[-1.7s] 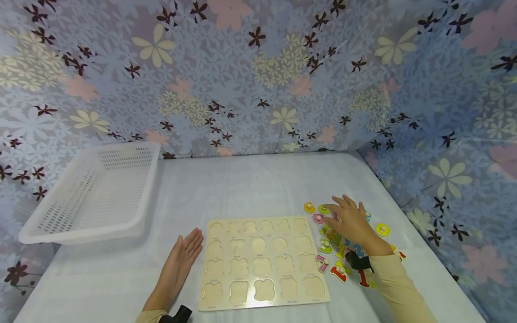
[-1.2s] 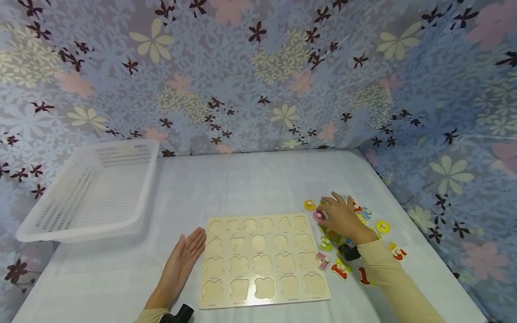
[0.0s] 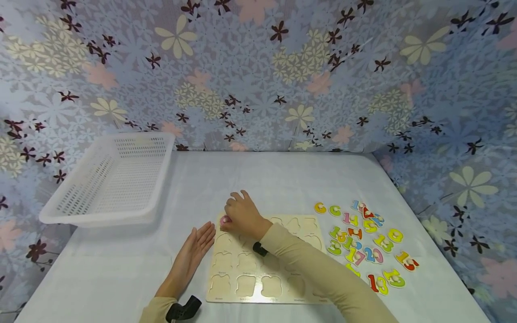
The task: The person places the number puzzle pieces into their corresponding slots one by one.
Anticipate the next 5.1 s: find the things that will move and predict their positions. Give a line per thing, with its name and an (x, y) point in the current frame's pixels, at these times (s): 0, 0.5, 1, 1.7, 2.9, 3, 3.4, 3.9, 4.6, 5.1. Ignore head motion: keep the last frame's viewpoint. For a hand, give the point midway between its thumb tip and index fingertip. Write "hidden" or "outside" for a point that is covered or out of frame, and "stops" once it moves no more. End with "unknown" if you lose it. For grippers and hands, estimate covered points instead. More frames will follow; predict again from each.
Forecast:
pink and yellow number 14 piece: (351, 219) (351, 219) (351, 219) (351, 219) (350, 216) (348, 214) (305, 238) (294, 261) stops
right hand: (233, 220) (229, 218) (231, 219) (285, 229) (355, 219) (352, 219) (314, 240) (301, 262) (301, 261) (310, 263)

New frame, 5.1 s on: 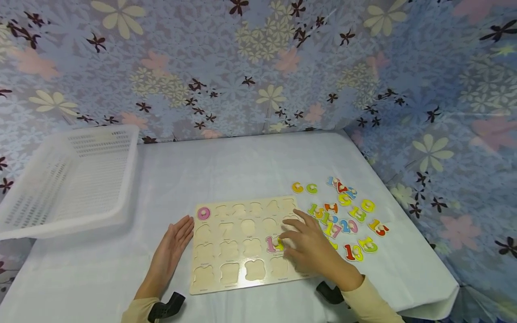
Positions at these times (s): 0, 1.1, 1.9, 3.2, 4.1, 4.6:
orange and red number 15 piece: (378, 228) (378, 228) (380, 224) (265, 239) (296, 239) (297, 240)
right hand: (289, 244) (387, 225) (382, 226) (276, 240) (303, 239) (303, 242)

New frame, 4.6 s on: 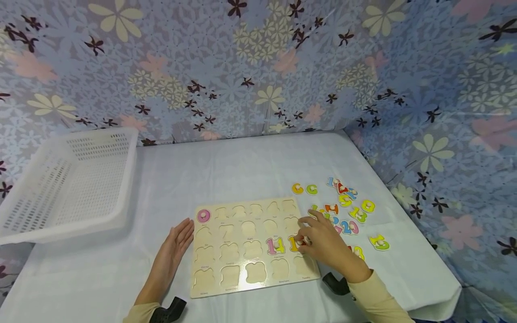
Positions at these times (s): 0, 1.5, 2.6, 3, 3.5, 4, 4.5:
yellow and green number 13 piece: (358, 214) (359, 214) (251, 248) stops
right hand: (304, 244) (364, 217) (259, 249) (258, 248) (295, 236) (376, 236) (382, 242)

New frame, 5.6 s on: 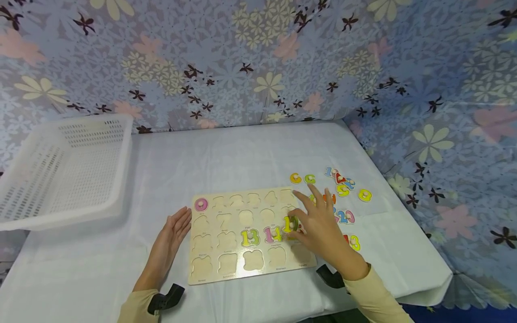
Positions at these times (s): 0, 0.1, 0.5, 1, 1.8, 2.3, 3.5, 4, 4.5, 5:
yellow and green number 19 piece: (291, 224) (280, 227) (239, 240) (223, 240) (266, 253) (275, 256) stops
blue number 2 piece: (350, 184) (350, 184) (350, 184) (350, 184) (350, 184) (350, 184) (350, 185) (351, 184) (340, 173) (246, 197)
right hand: (296, 224) (286, 227) (246, 241) (232, 241) (271, 253) (280, 256) (353, 186) (355, 184) (344, 175) (254, 197)

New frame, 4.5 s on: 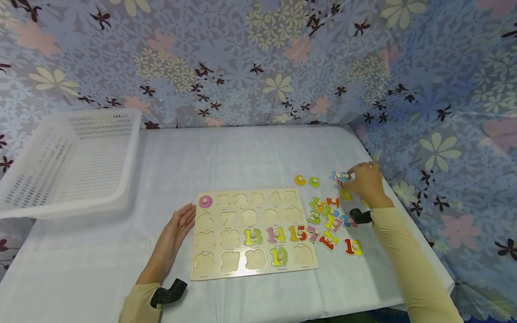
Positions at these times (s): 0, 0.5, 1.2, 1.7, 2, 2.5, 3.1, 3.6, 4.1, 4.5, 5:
blue number 2 piece: (345, 177) (252, 196) (239, 199) stops
yellow number 8 piece: (369, 201) (369, 201) (369, 201) (369, 201) (369, 201) (369, 201) (369, 201) (369, 200) (337, 189) (259, 209) (250, 217)
right hand: (349, 179) (260, 197) (246, 201) (246, 202) (248, 200) (306, 206) (377, 202) (375, 202) (342, 192) (268, 208) (259, 218)

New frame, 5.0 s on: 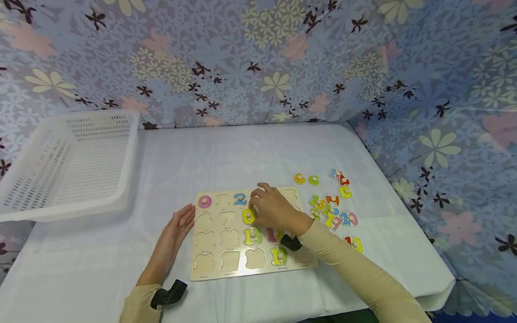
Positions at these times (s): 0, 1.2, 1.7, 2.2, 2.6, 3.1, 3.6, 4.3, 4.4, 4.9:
red and yellow number 18 piece: (354, 244) (354, 244) (355, 244) (357, 242) (317, 234) (257, 256) stops
right hand: (258, 218) (347, 228) (359, 245) (361, 244) (322, 237) (266, 258) (262, 261) (266, 256) (270, 254) (333, 210)

